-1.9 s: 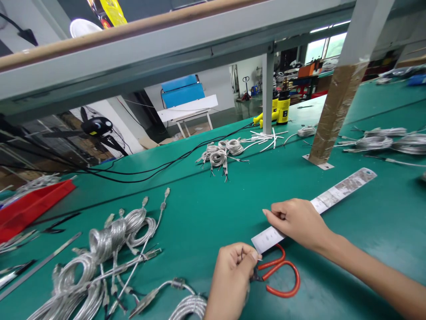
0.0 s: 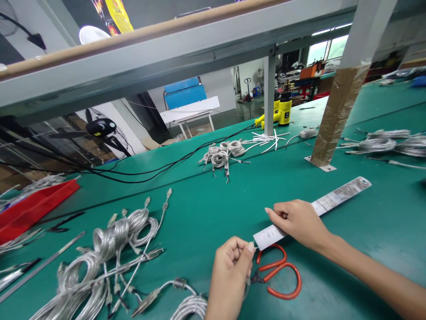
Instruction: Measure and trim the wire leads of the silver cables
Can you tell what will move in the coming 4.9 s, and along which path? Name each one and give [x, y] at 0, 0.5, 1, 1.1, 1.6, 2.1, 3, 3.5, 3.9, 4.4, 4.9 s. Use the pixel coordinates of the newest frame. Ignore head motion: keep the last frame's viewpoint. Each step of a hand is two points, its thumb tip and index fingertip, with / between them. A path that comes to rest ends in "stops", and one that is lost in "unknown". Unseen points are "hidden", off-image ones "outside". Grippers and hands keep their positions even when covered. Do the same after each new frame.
steel ruler: [318, 207] [321, 206] [291, 240] [291, 240] [292, 244] [293, 237] [313, 206] stops
coiled silver cable: [191, 307] [191, 306] [192, 304] [192, 304] [193, 306] [192, 307] [189, 310] outside outside outside outside
left hand: [254, 240]/[253, 257] [254, 240]/[256, 251] [256, 241]/[260, 255] [257, 242]/[260, 260] [259, 245]/[268, 261] [254, 239]/[258, 243] [254, 246]/[260, 262] [240, 255]/[248, 255] [236, 262]/[242, 265] [229, 270]/[236, 269] [229, 275]/[232, 272]
right hand: [268, 209]/[288, 224] [270, 206]/[289, 223] [260, 239]/[255, 249] [259, 238]/[256, 249] [261, 239]/[260, 249] [259, 230]/[261, 238] [247, 241]/[251, 259] [243, 252]/[231, 246] [232, 304]/[231, 311] outside outside

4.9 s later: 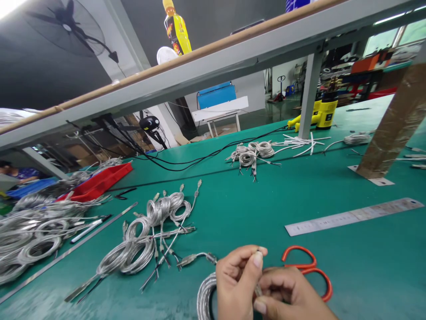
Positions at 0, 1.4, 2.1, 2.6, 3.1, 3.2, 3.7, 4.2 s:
steel ruler: [355, 215] [355, 215] [355, 215] [355, 215] [360, 214] [368, 217] [378, 229] [365, 232]
coiled silver cable: [207, 293] [215, 284] [216, 281] [220, 282] [222, 280] [222, 280] [217, 280] [217, 280]
left hand: [261, 253]/[263, 253] [273, 251]/[277, 261] [277, 251]/[280, 263] [285, 257]/[290, 272] [300, 269]/[299, 286] [300, 267]/[302, 285] [298, 274]/[301, 292] [306, 283]/[306, 301]
right hand: [255, 309]/[253, 308] [309, 270]/[297, 268] [284, 266]/[305, 275] [306, 237]/[305, 240] [309, 228]/[313, 223] [308, 225]/[313, 222] [302, 229]/[317, 251] [301, 235]/[320, 261]

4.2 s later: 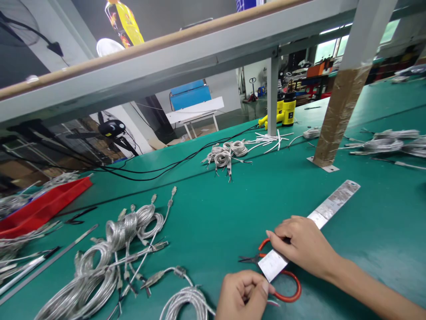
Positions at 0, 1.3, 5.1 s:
steel ruler: [315, 220] [315, 217] [316, 208]
red-handled scissors: [271, 266] [271, 266] [271, 276]
left hand: [274, 280]/[276, 296] [271, 275]/[274, 292] [247, 261]/[252, 263]
right hand: [269, 231]/[286, 252] [271, 219]/[286, 237] [254, 277]/[271, 279]

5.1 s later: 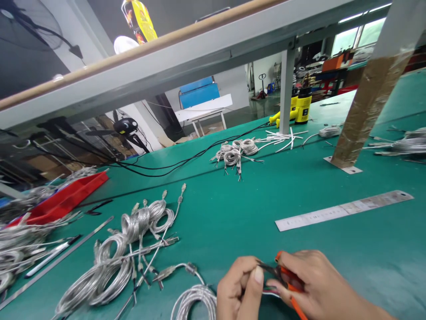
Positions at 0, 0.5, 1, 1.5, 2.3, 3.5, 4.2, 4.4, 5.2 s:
red-handled scissors: [288, 281] [286, 242] [283, 250] stops
coiled silver cable: [195, 301] [197, 291] [187, 297] [183, 303] [179, 308] [175, 313] stops
left hand: [263, 265]/[268, 267] [256, 233]/[262, 239] [251, 241]/[243, 242] [239, 239]/[244, 245] [235, 238]/[237, 240] [235, 240]/[238, 240] [233, 240]/[238, 241] [234, 239]/[239, 242] [238, 240]/[239, 238]
right hand: [269, 281]/[287, 284] [271, 238]/[287, 250] [266, 247]/[259, 250] [242, 234]/[237, 231] [231, 270]/[232, 272] [228, 272]/[227, 276] [226, 284]/[232, 284] [226, 282]/[233, 282] [229, 276]/[229, 277]

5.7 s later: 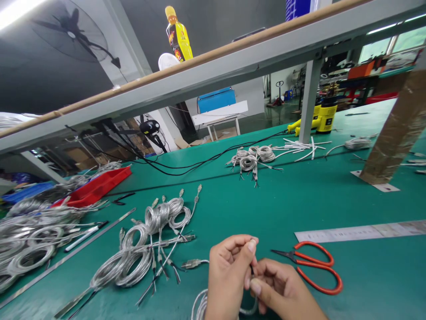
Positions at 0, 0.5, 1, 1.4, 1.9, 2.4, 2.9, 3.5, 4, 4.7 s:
red-handled scissors: [310, 262] [310, 262] [310, 262] [310, 262] [310, 262] [310, 262] [310, 262] [306, 262] [309, 267] [314, 282]
coiled silver cable: [201, 304] [202, 303] [202, 304] [203, 304] [204, 303] [205, 302] [205, 302] [209, 299] [216, 295] [216, 295]
left hand: [256, 239]/[260, 244] [257, 242]/[260, 243] [260, 241]/[262, 240] [259, 241]/[262, 246] [259, 245]/[262, 247] [262, 247]/[265, 251] [263, 248]/[267, 253] [266, 248]/[270, 253] [276, 255]/[279, 259] [278, 262]/[284, 268]
right hand: [250, 283]/[251, 289] [250, 283]/[252, 287] [252, 276]/[255, 281] [251, 280]/[252, 287] [251, 282]/[252, 287] [251, 283]/[254, 289] [252, 283]/[252, 288] [325, 265]/[301, 257] [293, 272]/[299, 274] [288, 291]/[317, 294]

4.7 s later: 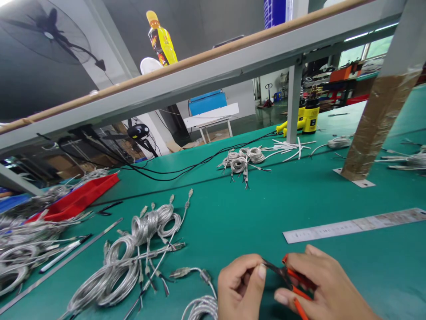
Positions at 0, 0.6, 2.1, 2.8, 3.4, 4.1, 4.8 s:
red-handled scissors: [296, 284] [298, 285] [298, 285] [300, 285] [299, 284] [289, 274] [285, 275]
left hand: [264, 266]/[270, 271] [265, 269]/[271, 275] [265, 270]/[272, 274] [266, 271]/[273, 279] [265, 270]/[272, 277] [265, 264]/[269, 269] [278, 277]/[282, 289]
right hand: [275, 294]/[302, 294] [279, 289]/[305, 292] [279, 305]/[305, 290] [278, 293]/[308, 290] [277, 290]/[307, 291] [283, 271]/[286, 277] [282, 280]/[273, 278]

